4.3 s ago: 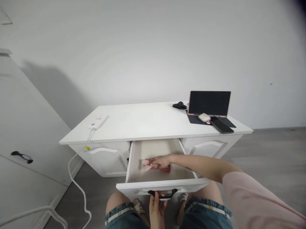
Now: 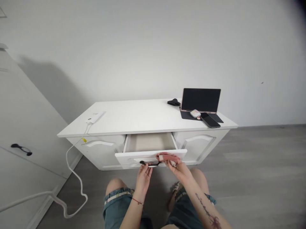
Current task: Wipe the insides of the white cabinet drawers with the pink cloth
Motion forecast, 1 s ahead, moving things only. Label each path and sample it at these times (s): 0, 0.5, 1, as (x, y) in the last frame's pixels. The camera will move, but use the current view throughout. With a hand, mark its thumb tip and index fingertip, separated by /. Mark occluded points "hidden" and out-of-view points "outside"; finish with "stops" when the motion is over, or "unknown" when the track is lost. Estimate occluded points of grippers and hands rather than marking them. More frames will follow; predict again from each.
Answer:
pink cloth: (168, 158) (172, 166) (175, 174)
white drawer with black handle: (151, 153) (150, 148) (150, 140)
left hand: (148, 164)/(145, 166) (148, 157)/(145, 159) (149, 143)/(146, 146)

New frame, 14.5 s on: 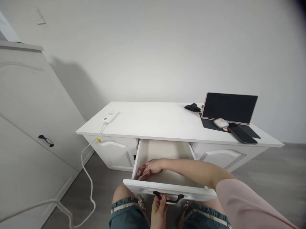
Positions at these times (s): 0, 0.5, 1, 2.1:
white drawer with black handle: (167, 187) (162, 186) (165, 186) (171, 166)
left hand: (163, 195)/(164, 198) (162, 195)/(163, 197) (163, 195)/(164, 197) (154, 158)/(156, 159)

